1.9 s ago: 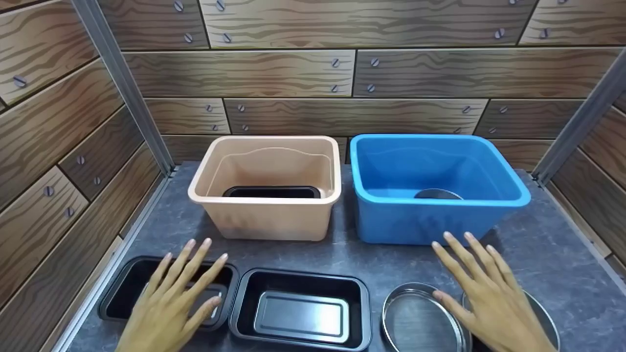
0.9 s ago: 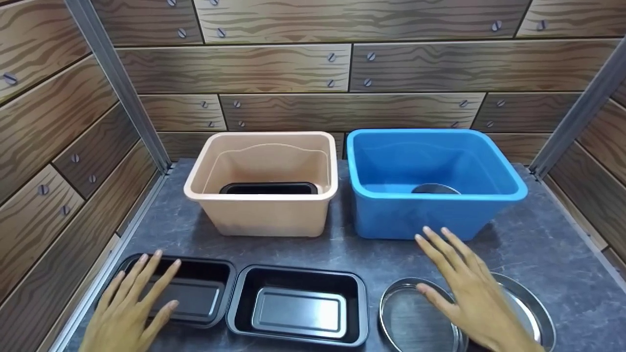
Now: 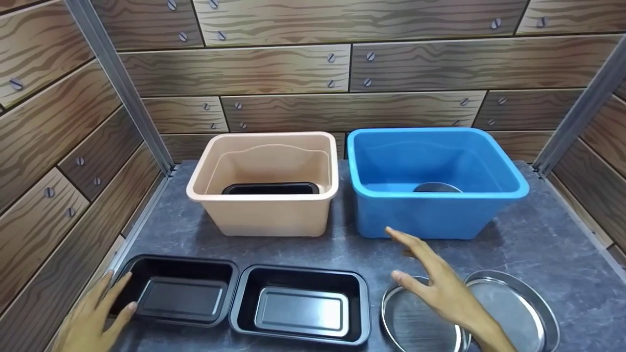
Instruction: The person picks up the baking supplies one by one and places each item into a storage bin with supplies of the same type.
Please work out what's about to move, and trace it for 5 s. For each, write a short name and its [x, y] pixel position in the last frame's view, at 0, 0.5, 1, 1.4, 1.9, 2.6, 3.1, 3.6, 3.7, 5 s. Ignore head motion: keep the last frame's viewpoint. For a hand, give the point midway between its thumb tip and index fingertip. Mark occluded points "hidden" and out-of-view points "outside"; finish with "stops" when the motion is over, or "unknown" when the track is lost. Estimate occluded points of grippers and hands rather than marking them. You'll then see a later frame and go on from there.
black rectangular loaf pan: [172, 290] [172, 290] [172, 290] [172, 290] [172, 290] [171, 290] [171, 290] [170, 290] [171, 290] [159, 287]
left hand: [150, 287] [136, 288] [132, 289] [134, 288] [134, 290] [133, 289] [135, 290] [139, 290] [140, 290] [117, 298]
right hand: [397, 252] [390, 248] [378, 233] [353, 227] [338, 212] [335, 199] [332, 194] stops

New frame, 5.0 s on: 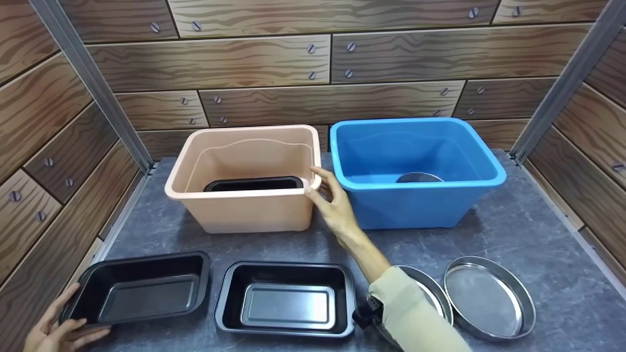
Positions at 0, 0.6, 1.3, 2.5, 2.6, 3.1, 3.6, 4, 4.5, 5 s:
black rectangular loaf pan: [140, 289] [128, 285] [111, 271] [130, 219] [135, 216] [157, 198] [177, 183] [198, 173] [215, 163] [227, 159]
left hand: [96, 303] [79, 301] [52, 293] [72, 244] [77, 239] [105, 220] [127, 202] [150, 189] [172, 180] [186, 175]

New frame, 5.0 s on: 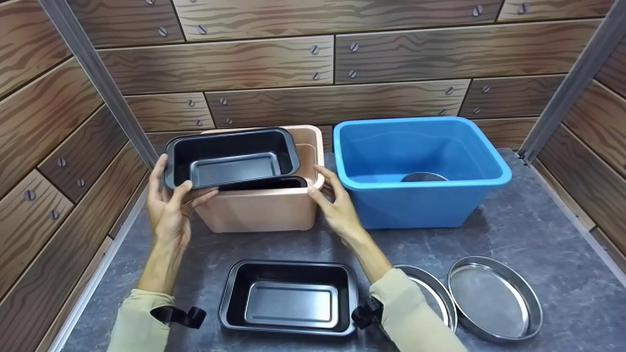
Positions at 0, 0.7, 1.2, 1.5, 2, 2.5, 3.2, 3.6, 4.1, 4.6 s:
black rectangular loaf pan: [232, 159] [246, 168] [247, 171] [247, 172] [247, 174] [247, 176] [251, 177] [251, 180] [261, 184] [261, 184]
left hand: [192, 174] [211, 173] [215, 172] [217, 172] [220, 172] [225, 171] [229, 175] [224, 178] [223, 178] [219, 184]

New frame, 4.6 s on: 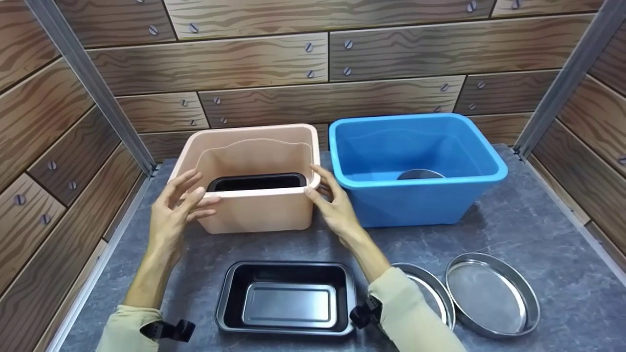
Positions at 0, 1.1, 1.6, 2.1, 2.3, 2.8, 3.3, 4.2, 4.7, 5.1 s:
left hand: [214, 185] [236, 235] [232, 252] [231, 268] [232, 272] [233, 288] [234, 297] [239, 295] [240, 291] [240, 289]

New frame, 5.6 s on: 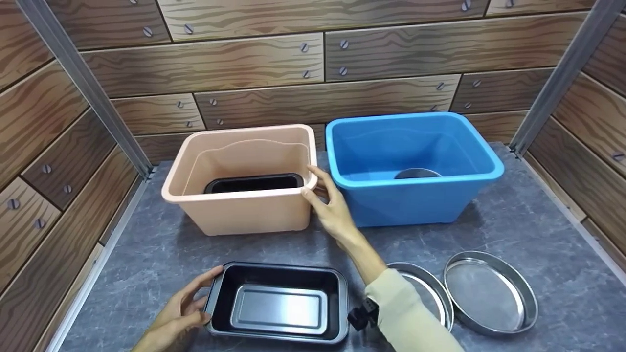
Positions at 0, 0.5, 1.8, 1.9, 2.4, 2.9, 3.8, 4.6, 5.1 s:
black rectangular loaf pan: [277, 302] [270, 301] [252, 296] [251, 295] [245, 292] [242, 288] [233, 274] [211, 254] [205, 231]
left hand: [229, 292] [222, 290] [202, 286] [201, 286] [194, 285] [189, 284] [171, 275] [144, 262] [137, 247]

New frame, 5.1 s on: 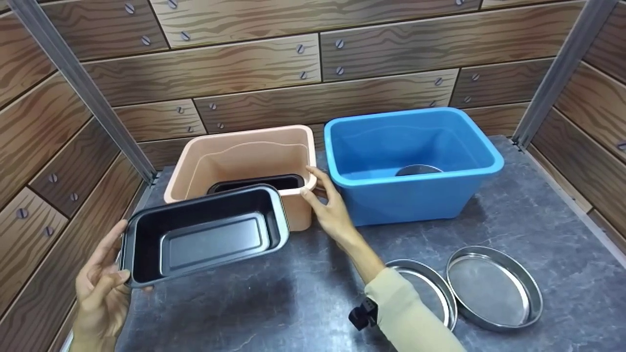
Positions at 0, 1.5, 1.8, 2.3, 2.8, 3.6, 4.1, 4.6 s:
black rectangular loaf pan: [206, 234] [225, 172] [229, 169] [236, 169] [245, 179] stops
left hand: [141, 251] [172, 189] [179, 180] [197, 172] [216, 176] [211, 180] stops

